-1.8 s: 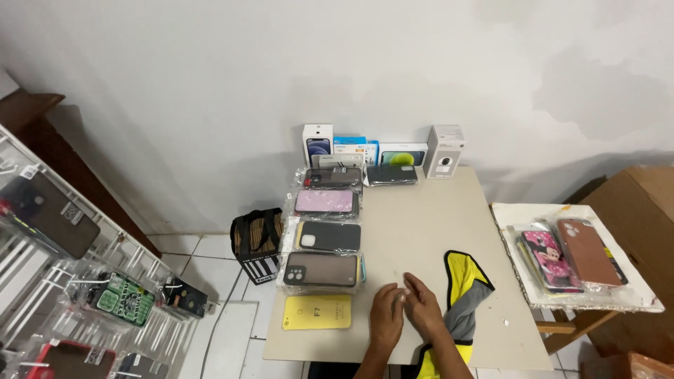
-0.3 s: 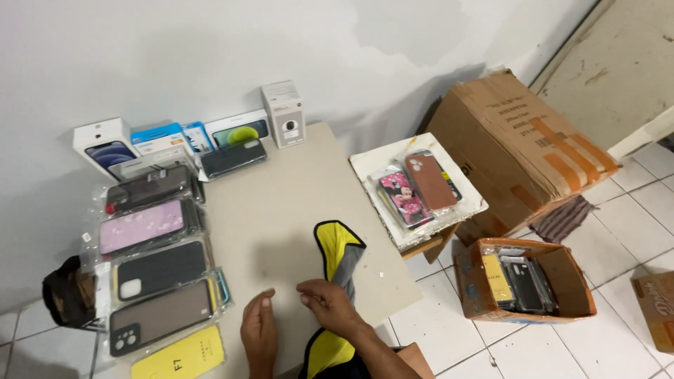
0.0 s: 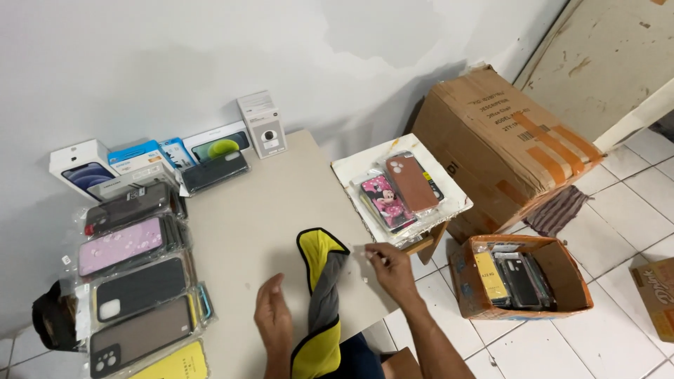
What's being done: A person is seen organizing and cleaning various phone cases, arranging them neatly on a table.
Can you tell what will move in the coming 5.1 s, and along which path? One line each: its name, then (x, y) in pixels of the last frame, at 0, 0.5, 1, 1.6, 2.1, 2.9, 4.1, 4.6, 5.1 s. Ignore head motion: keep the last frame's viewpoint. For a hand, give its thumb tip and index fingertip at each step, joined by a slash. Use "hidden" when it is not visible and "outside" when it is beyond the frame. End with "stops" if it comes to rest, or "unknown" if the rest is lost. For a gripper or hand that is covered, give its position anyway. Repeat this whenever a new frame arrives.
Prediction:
brown phone case in clear wrapper: (411, 181) (411, 181) (410, 178) (352, 204) (266, 262) (256, 286) (256, 286) (256, 280) (261, 279)
yellow and gray cleaning cloth: (322, 303) (322, 303) (322, 303) (322, 303) (322, 303) (317, 305) (330, 331) (317, 343) (312, 319)
left hand: (273, 288)/(281, 275) (403, 206)/(400, 195) (412, 199)/(408, 194) (362, 209)/(356, 205) (269, 260)/(280, 258) (276, 319)/(270, 299) (298, 333)/(281, 312) (300, 332)/(288, 308) (306, 332)/(289, 305)
right hand: (369, 255)/(364, 248) (428, 195)/(433, 188) (410, 201)/(429, 187) (357, 226)/(361, 216) (284, 302)/(290, 272) (308, 280)/(308, 269) (312, 292)/(317, 287) (289, 304)/(286, 299) (279, 268)/(275, 262)

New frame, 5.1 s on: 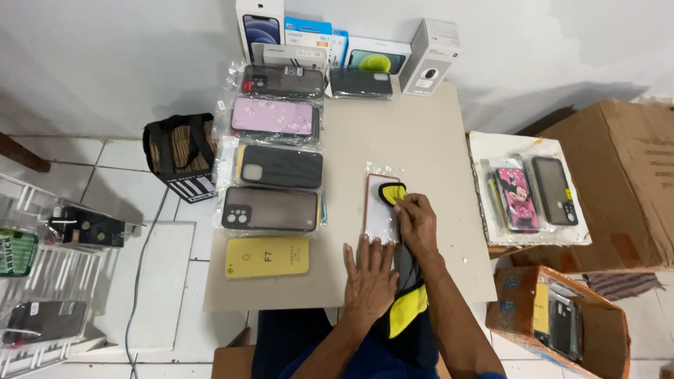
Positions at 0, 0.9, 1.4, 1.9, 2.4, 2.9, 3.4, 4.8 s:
brown phone case in clear wrapper: (380, 207) (383, 205) (385, 207) (387, 191) (379, 213) (377, 209) (362, 213) (365, 209)
yellow and gray cleaning cloth: (406, 265) (405, 249) (415, 261) (415, 261) (413, 260) (412, 273) (390, 264) (401, 295)
left hand: (399, 274)/(392, 243) (379, 279)/(392, 242) (376, 247)/(385, 244) (378, 227)/(378, 222) (387, 263)/(383, 258) (380, 245)/(371, 233) (365, 246)/(366, 238) (358, 250)/(344, 215)
right hand: (399, 205)/(396, 198) (416, 190)/(413, 183) (433, 212)/(431, 204) (435, 210)/(433, 204) (430, 208)/(429, 201) (418, 218)/(416, 206) (362, 215)/(361, 194) (363, 254)/(355, 233)

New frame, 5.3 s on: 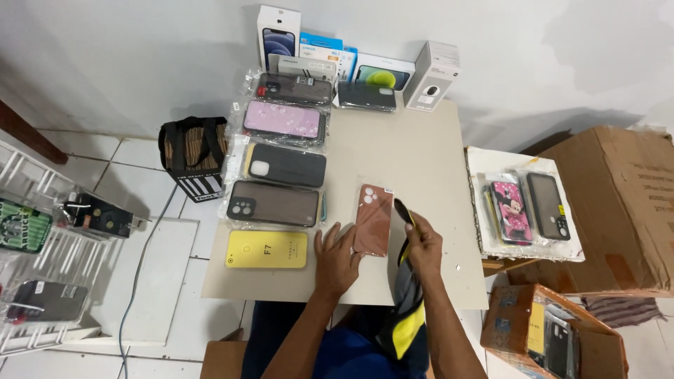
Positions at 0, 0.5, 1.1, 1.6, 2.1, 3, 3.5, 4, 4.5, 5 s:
brown phone case in clear wrapper: (373, 220) (375, 206) (374, 209) (368, 217) (368, 218) (369, 225) (372, 223) (378, 217) stops
yellow and gray cleaning cloth: (406, 282) (392, 284) (386, 274) (388, 264) (391, 272) (398, 264) (401, 263) (404, 301) (427, 282) (423, 280)
left hand: (362, 252)/(356, 225) (362, 253)/(354, 223) (355, 254)/(353, 223) (362, 254)/(359, 233) (367, 257)/(361, 239) (367, 254)/(359, 241) (367, 255)/(357, 228) (365, 255)/(358, 229) (375, 257)/(375, 244) (380, 256)/(377, 245)
right hand: (410, 224)/(406, 212) (357, 245)/(360, 219) (354, 249)/(370, 228) (367, 210)/(391, 196) (363, 226)/(373, 204) (365, 215)/(365, 194) (362, 215)/(365, 194) (374, 255)/(362, 245) (440, 233)/(437, 215) (432, 232)/(429, 219)

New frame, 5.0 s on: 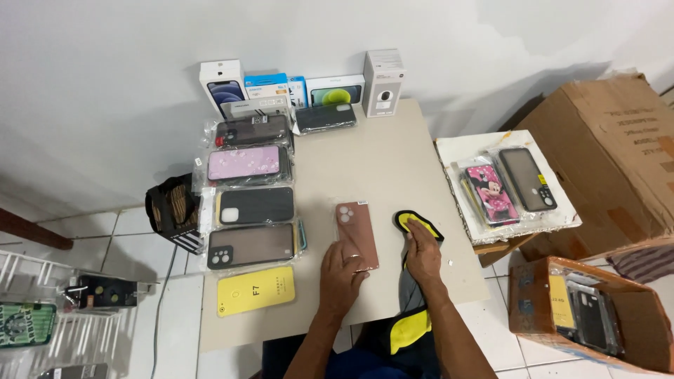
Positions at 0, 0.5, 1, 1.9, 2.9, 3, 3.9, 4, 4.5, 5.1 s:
brown phone case in clear wrapper: (357, 236) (354, 219) (348, 226) (348, 225) (350, 224) (350, 225) (350, 225) (354, 224) (352, 222) (358, 230)
yellow and gray cleaning cloth: (411, 285) (407, 287) (405, 290) (369, 273) (398, 292) (397, 295) (390, 276) (390, 276) (390, 276) (394, 279)
left hand: (365, 270)/(359, 260) (354, 256)/(350, 240) (345, 268)/(346, 260) (370, 282)/(353, 252) (356, 260)/(352, 254) (353, 259)/(352, 254) (352, 260)/(342, 245) (353, 261)/(344, 247) (353, 260)/(345, 246) (371, 274)/(368, 288)
right hand: (412, 234)/(406, 221) (410, 234)/(403, 221) (398, 242)/(399, 228) (341, 236)/(335, 215) (398, 244)/(394, 229) (397, 245)/(392, 232) (378, 229)/(382, 225) (367, 240)/(377, 238) (355, 246)/(367, 235) (392, 235)/(392, 221)

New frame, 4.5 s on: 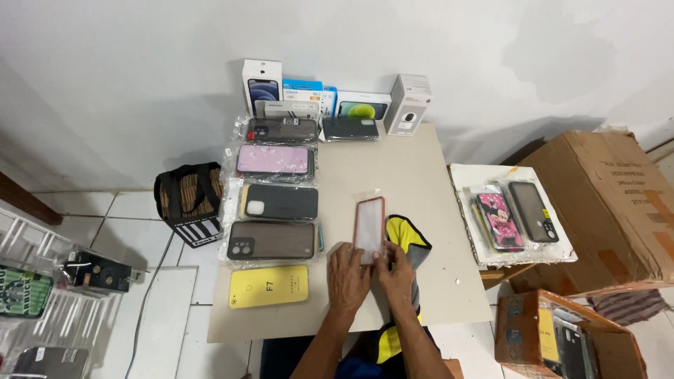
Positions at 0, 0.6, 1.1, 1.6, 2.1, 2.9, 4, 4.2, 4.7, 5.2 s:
brown phone case in clear wrapper: (369, 230) (372, 238) (368, 228) (362, 239) (368, 236) (376, 235) (379, 243) stops
yellow and gray cleaning cloth: (406, 284) (404, 290) (389, 294) (386, 266) (403, 260) (403, 272) stops
left hand: (369, 266)/(362, 251) (386, 281)/(380, 295) (365, 267)/(367, 259) (362, 268)/(365, 261) (365, 269)/(366, 261) (367, 269)/(350, 244) (363, 270)/(362, 259) stops
right hand: (374, 252)/(385, 243) (405, 247)/(406, 234) (367, 262)/(360, 241) (363, 228)/(356, 210) (398, 216)/(397, 201) (385, 254)/(394, 242) (389, 261)/(394, 246) stops

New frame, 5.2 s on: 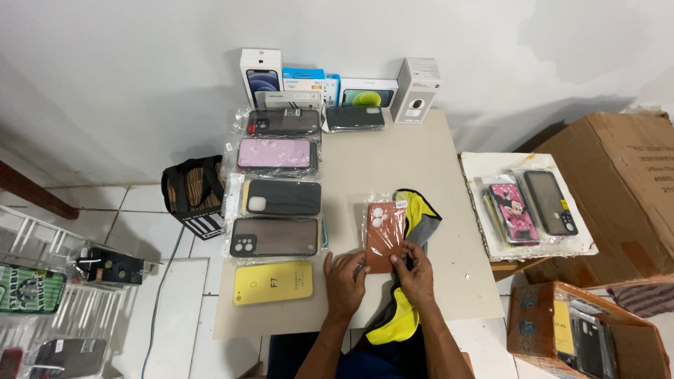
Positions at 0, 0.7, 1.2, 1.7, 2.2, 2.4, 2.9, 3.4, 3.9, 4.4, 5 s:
brown phone case in clear wrapper: (384, 237) (383, 236) (395, 228) (387, 235) (389, 237) (384, 240) (341, 218) (279, 160) stops
left hand: (366, 267)/(366, 254) (367, 266)/(365, 253) (376, 265)/(362, 249) (379, 258)/(381, 250) (378, 253)/(377, 245) (353, 234)/(338, 216) (309, 229)/(298, 219) (250, 173)/(239, 169) (250, 173)/(240, 168) (293, 169)/(286, 156) (404, 247)/(401, 237)
right hand: (393, 256)/(399, 241) (393, 255)/(398, 241) (404, 248)/(408, 236) (397, 260)/(401, 246) (395, 272)/(395, 254) (405, 268)/(404, 254) (377, 224)/(379, 218) (303, 181)/(309, 161) (292, 175)/(300, 159) (340, 195)/(351, 169) (404, 246)/(410, 228)

